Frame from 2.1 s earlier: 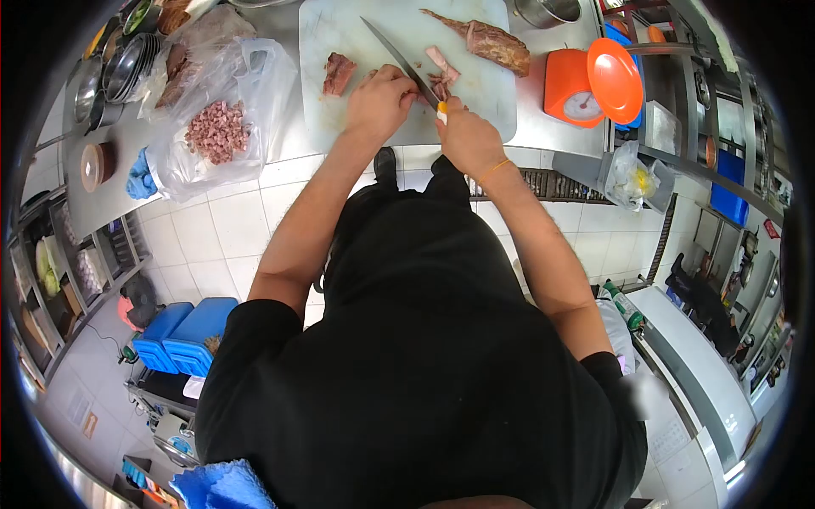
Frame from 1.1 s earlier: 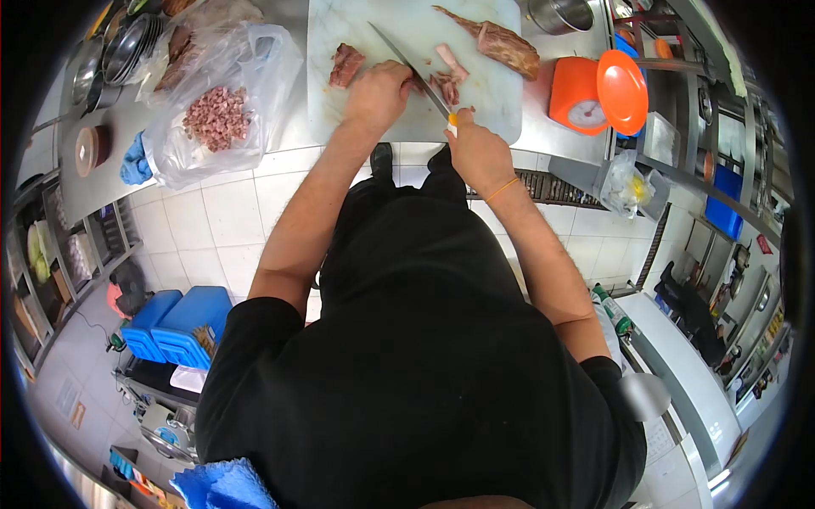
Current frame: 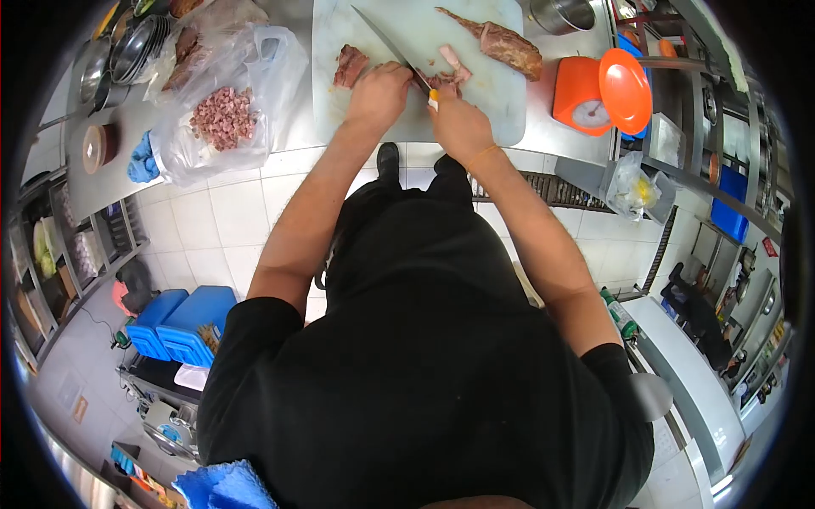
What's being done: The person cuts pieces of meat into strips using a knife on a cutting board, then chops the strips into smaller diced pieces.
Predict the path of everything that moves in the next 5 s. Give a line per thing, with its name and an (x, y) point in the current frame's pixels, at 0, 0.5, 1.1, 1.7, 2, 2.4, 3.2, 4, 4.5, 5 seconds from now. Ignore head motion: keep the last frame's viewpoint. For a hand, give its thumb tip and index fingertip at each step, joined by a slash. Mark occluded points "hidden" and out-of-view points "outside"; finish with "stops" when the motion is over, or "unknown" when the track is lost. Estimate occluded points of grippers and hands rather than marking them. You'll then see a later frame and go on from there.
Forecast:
knife with yellow and white handle: (407, 66) (483, 91) (496, 151) (503, 127) (484, 87) (479, 82) (461, 65) (474, 68) (488, 89) (492, 109)
bunch of cut pink meat pieces: (428, 80) (440, 85) (446, 93) (440, 95) (440, 95) (440, 95) (440, 95) (440, 95) (434, 92) (443, 84)
left hand: (405, 82)/(407, 77) (410, 85)/(428, 71) (424, 102)/(439, 84) (444, 64)/(445, 49) (449, 61)/(445, 51) (448, 57)/(445, 52) (439, 52)/(440, 47) (421, 53)/(423, 45) (438, 112)/(454, 73) (457, 90)/(452, 78)
right hand: (431, 110)/(444, 100) (497, 146)/(512, 139) (510, 204)/(523, 200) (515, 180)/(530, 174) (504, 133)/(519, 126) (502, 129)/(514, 120) (482, 110)/(496, 102) (492, 114)/(504, 108) (507, 133)/(521, 126) (506, 153)/(520, 149)

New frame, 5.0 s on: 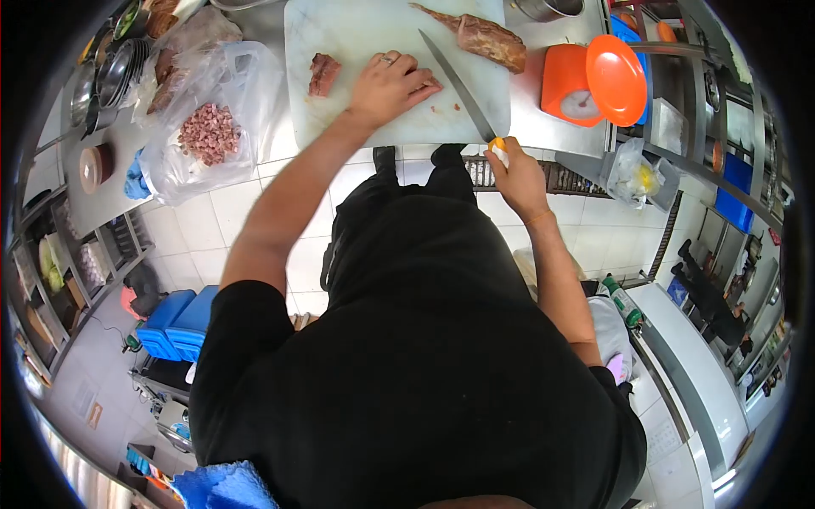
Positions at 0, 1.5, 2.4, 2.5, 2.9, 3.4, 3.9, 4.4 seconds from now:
knife with yellow and white handle: (472, 107) (449, 94) (433, 83) (427, 79) (427, 75) (422, 73) (414, 62) (410, 75)
left hand: (433, 90)/(428, 78) (431, 94)/(424, 72) (424, 91)/(419, 79) (422, 89)/(419, 79) (411, 87)/(413, 75) (405, 84)/(408, 76) (399, 83)/(401, 80) (398, 80)/(398, 76)
right hand: (488, 153)/(504, 147) (468, 139)/(484, 133) (451, 135)/(468, 128) (443, 130)/(459, 124) (445, 126)/(462, 118) (439, 120)/(457, 114) (429, 108)/(450, 102) (430, 126)/(448, 117)

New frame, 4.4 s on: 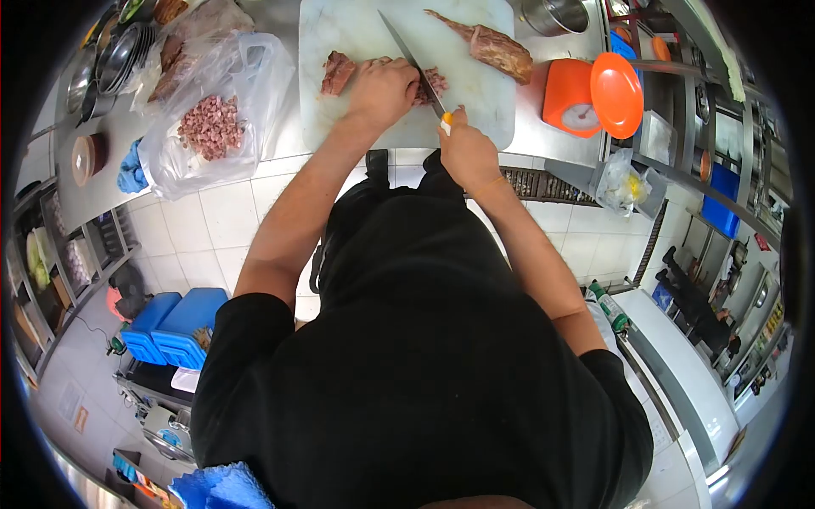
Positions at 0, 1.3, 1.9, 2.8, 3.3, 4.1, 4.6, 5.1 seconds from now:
knife with yellow and white handle: (424, 80) (423, 94) (419, 88) (411, 89) (395, 70) (400, 88) (395, 83) (391, 83)
left hand: (412, 84)/(412, 80) (414, 102)/(410, 91) (406, 104)/(401, 83) (396, 101)/(395, 85) (399, 100)/(397, 88) (388, 97)/(388, 91) (383, 98)/(384, 92) (381, 102)/(383, 93)
right hand: (441, 132)/(458, 123) (445, 144)/(459, 136) (435, 137)/(455, 129) (438, 134)/(453, 126) (421, 116)/(435, 106) (425, 137)/(440, 131) (419, 131)/(435, 120) (415, 129)/(432, 118)

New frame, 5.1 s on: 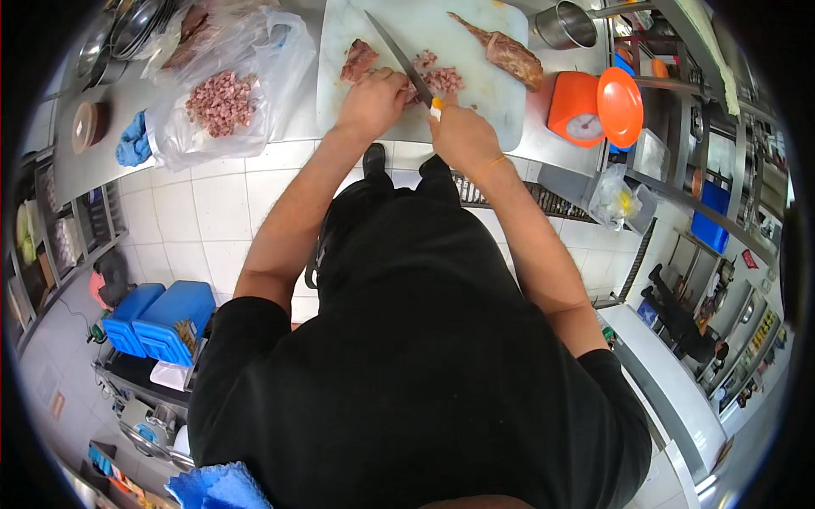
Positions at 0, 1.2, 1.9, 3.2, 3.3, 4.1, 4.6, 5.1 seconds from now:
knife with yellow and white handle: (413, 74) (401, 77) (413, 71) (428, 111) (424, 111) (311, 123) (448, 119) (449, 120)
bunch of cut pink meat pieces: (437, 80) (430, 82) (430, 81) (427, 83) (420, 79) (230, 96) hidden hidden
small reddish-brown chunk of meat: (358, 60) (358, 60) (358, 60) (358, 60) (358, 60) (358, 60) (359, 61) (404, 86)
left hand: (400, 93)/(402, 85) (388, 95)/(391, 88) (383, 92)/(388, 87) (428, 64)/(432, 53) (423, 64)/(429, 54) (211, 80)/(206, 76) (367, 75)/(351, 47) (385, 90)/(406, 71)
right hand: (432, 120)/(448, 112) (415, 123)/(434, 114) (429, 120)/(442, 110) (421, 150)/(430, 158) (416, 151)/(423, 158) (348, 159)/(370, 148) (456, 169)/(471, 166) (457, 167)/(473, 168)

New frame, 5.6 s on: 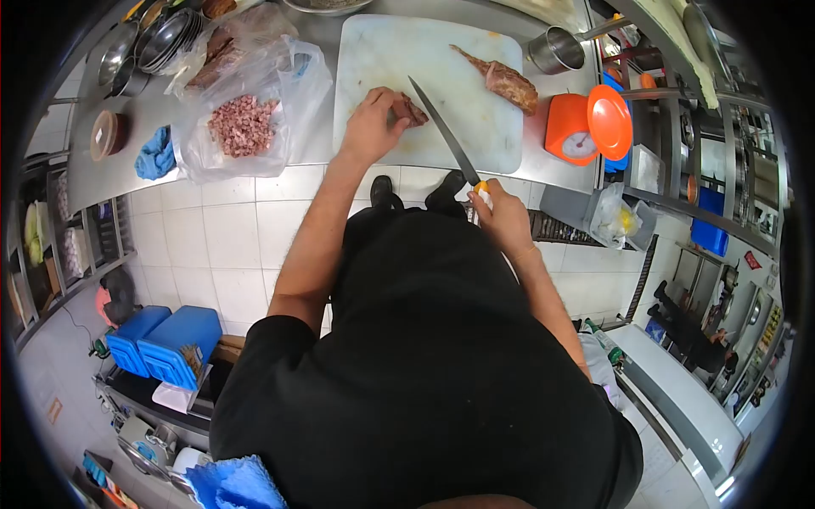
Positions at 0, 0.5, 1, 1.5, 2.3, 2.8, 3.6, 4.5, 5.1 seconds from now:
knife with yellow and white handle: (456, 149) (454, 154) (457, 153) (428, 119) (460, 140) (460, 138) (435, 109) (426, 102) (418, 89)
small reddish-brown chunk of meat: (407, 111) (413, 111) (413, 112) (415, 110) (428, 111) (426, 108) (424, 108) (427, 106) (428, 102)
left hand: (403, 120)/(400, 97) (410, 126)/(400, 102) (409, 126)/(399, 100) (414, 128)/(403, 102) (427, 111)/(429, 105) (422, 110)/(425, 105) (421, 111)/(423, 107) (418, 111)/(418, 106) (425, 110)/(422, 104)
right hand: (470, 195)/(488, 195) (473, 194)/(488, 188) (479, 192)/(494, 187) (447, 157)/(460, 149) (475, 179)/(491, 175) (478, 182)/(496, 175) (450, 149)/(466, 142) (447, 143)/(459, 141) (444, 127)/(452, 122)

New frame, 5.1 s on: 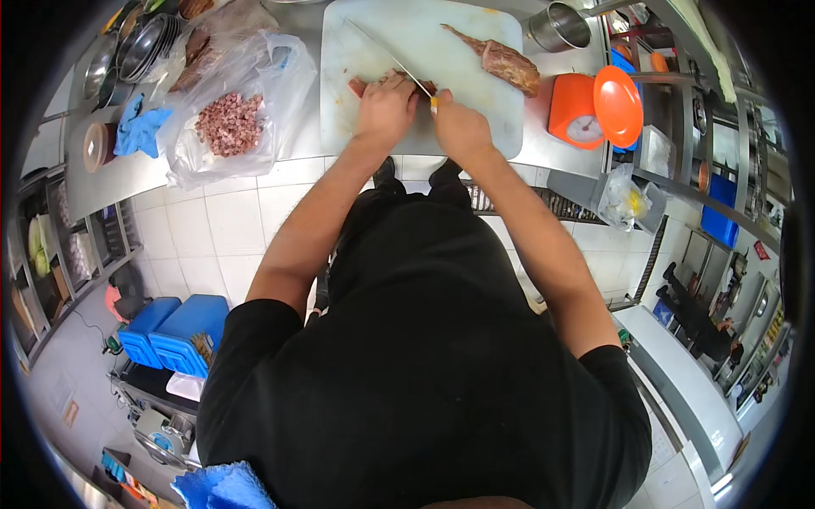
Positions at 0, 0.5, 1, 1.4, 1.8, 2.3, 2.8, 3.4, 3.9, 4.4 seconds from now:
knife with yellow and white handle: (407, 74) (416, 86) (409, 76) (406, 79) (411, 73) (405, 81) (406, 87) (398, 76) (389, 69) (471, 96)
left hand: (416, 96)/(413, 91) (411, 98)/(409, 92) (412, 95)/(411, 90) (405, 98)/(406, 96) (376, 80)/(376, 71) (384, 84)/(385, 77) (392, 87)/(390, 82) (392, 88)/(391, 81) (393, 89)/(392, 83) (400, 87)/(404, 76)
right hand: (437, 113)/(446, 107) (443, 129)/(453, 126) (432, 115)/(447, 106) (433, 118)/(443, 113) (430, 118)/(447, 108) (423, 126)/(439, 119) (432, 133)/(447, 123) (428, 114)/(438, 106) (414, 106)/(425, 98) (482, 140)/(498, 134)

